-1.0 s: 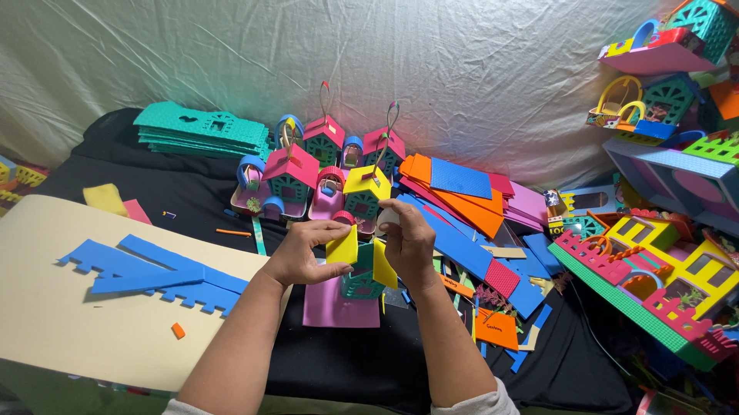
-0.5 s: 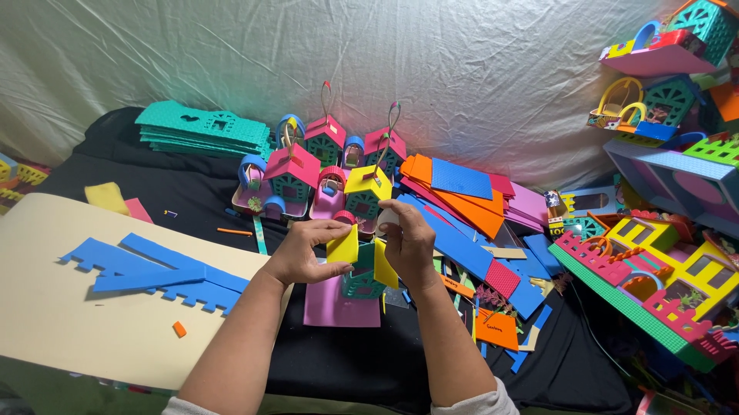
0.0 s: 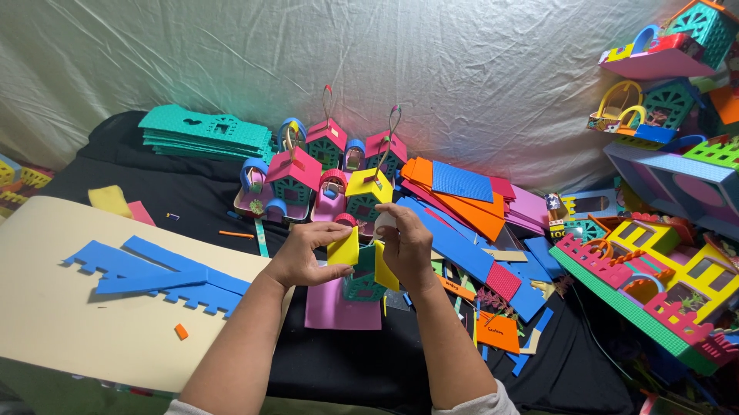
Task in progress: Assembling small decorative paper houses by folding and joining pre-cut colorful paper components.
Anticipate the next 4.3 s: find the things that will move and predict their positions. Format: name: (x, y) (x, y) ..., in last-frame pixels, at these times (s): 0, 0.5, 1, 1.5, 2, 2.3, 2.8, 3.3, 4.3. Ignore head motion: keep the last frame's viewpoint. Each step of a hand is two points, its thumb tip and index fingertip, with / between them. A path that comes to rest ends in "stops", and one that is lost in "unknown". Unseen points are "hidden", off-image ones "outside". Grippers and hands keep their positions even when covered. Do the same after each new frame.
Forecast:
small white glue bottle: (385, 225) (378, 226) (374, 227) (373, 227) (369, 228) (367, 230) (370, 230) (370, 234) (369, 243)
right hand: (383, 220)/(377, 206) (377, 222)/(371, 208) (373, 223)/(367, 209) (371, 223)/(364, 209) (367, 226)/(359, 212) (364, 229)/(359, 215) (366, 229)/(362, 214) (365, 232)/(360, 217) (363, 243)/(358, 227)

